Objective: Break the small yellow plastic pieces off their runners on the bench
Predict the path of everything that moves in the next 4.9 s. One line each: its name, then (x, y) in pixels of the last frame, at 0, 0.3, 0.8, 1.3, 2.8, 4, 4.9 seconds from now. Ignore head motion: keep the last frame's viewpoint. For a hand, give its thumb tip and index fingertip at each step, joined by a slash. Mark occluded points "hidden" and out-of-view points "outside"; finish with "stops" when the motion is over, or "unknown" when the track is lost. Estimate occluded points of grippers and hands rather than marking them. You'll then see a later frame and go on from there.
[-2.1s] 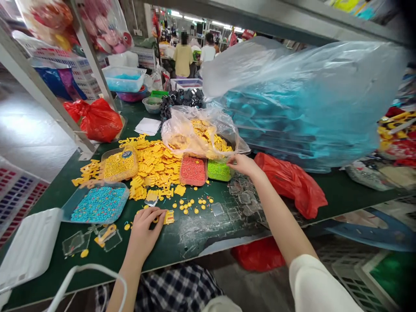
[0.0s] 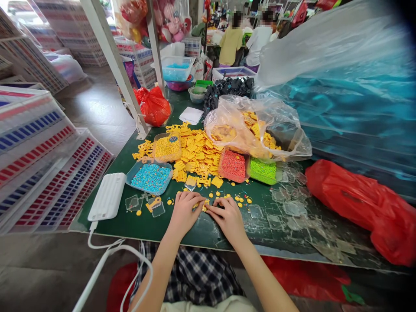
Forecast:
left hand: (203, 201)/(205, 200) (203, 201)/(206, 200) (201, 200)/(205, 199) (216, 209)/(215, 208) (292, 192)/(289, 194) (211, 206)/(211, 196) (215, 213)/(212, 198)
right hand: (207, 209)/(204, 206) (210, 209)/(207, 206) (205, 210)/(201, 206) (240, 210)/(235, 205) (279, 223)/(270, 222) (216, 205)/(212, 210) (215, 206)/(218, 209)

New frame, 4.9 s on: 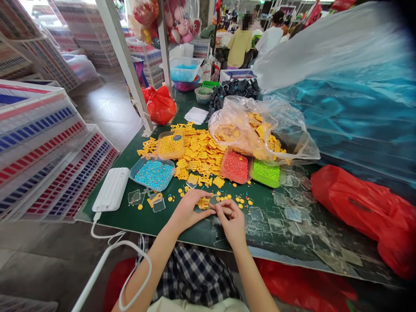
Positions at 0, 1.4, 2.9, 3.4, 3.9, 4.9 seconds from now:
left hand: (215, 211)/(212, 197) (203, 210)/(205, 196) (203, 206)/(200, 204) (206, 204)/(204, 203) (203, 203)/(201, 204) (194, 191)/(197, 192)
right hand: (215, 205)/(217, 208) (213, 204)/(214, 194) unknown

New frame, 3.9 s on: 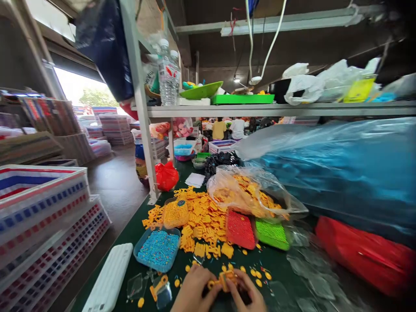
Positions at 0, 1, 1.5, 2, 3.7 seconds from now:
left hand: (219, 282)/(216, 287) (207, 264)/(209, 267) unknown
right hand: (229, 281)/(227, 275) (262, 173)/(255, 171) unknown

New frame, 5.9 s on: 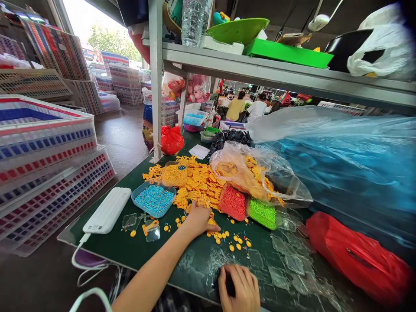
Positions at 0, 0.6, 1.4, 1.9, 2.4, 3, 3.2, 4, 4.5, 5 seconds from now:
yellow plastic toy piece: (212, 225) (204, 249) (205, 245) (203, 246) (202, 243) (202, 241) (201, 242) (202, 239) (203, 239) (204, 242)
left hand: (224, 228)/(209, 221) (211, 236)/(207, 232) (204, 228)/(204, 229) (205, 240)/(209, 237) (207, 245)/(211, 241) (154, 179)/(153, 181) (162, 182)/(160, 185) (162, 197)/(159, 200) (162, 194)/(158, 199) (211, 233)/(204, 235)
right hand: (225, 270)/(221, 272) (227, 269)/(224, 272) (203, 256)/(206, 243) (201, 253)/(207, 243) (203, 247)/(206, 244) (204, 245)/(206, 244) (206, 244)/(206, 243) (211, 239)/(204, 239) (212, 237)/(208, 237) (204, 252)/(211, 242)

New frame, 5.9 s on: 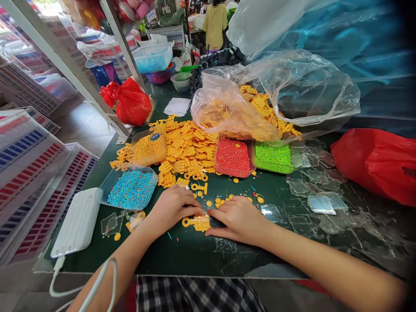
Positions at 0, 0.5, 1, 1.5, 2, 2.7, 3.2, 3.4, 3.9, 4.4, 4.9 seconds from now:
left hand: (206, 212)/(201, 212) (202, 222)/(196, 217) (209, 217)/(205, 217) (177, 185)/(177, 189) (144, 175)/(143, 183) (151, 146)/(150, 149) unknown
right hand: (203, 235)/(214, 218) (203, 236)/(214, 219) (203, 234)/(215, 219) (202, 235)/(209, 217) (202, 233)/(208, 219) (201, 234)/(212, 221) (202, 235)/(215, 220) (202, 233)/(216, 220) (205, 228)/(216, 217) (207, 224)/(214, 220) (207, 224)/(219, 221)

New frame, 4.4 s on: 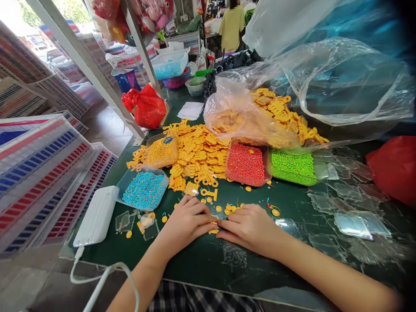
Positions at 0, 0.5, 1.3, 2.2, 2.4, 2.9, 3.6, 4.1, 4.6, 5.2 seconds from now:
left hand: (218, 225)/(216, 222) (217, 225)/(217, 219) (219, 227)/(222, 219) (189, 138)/(182, 141) (252, 157)/(241, 161) (253, 168)/(250, 168) (219, 222)/(215, 225) (217, 229)/(219, 225) (213, 209)/(216, 205) (317, 157)/(309, 155)
right hand: (216, 232)/(224, 228) (216, 232)/(228, 231) (215, 233)/(226, 230) (213, 240)/(229, 232) (212, 244)/(227, 233) (212, 241)/(230, 235) (230, 238)/(229, 234) (227, 238)/(231, 236) (223, 240)/(228, 236) (211, 270)/(216, 250)

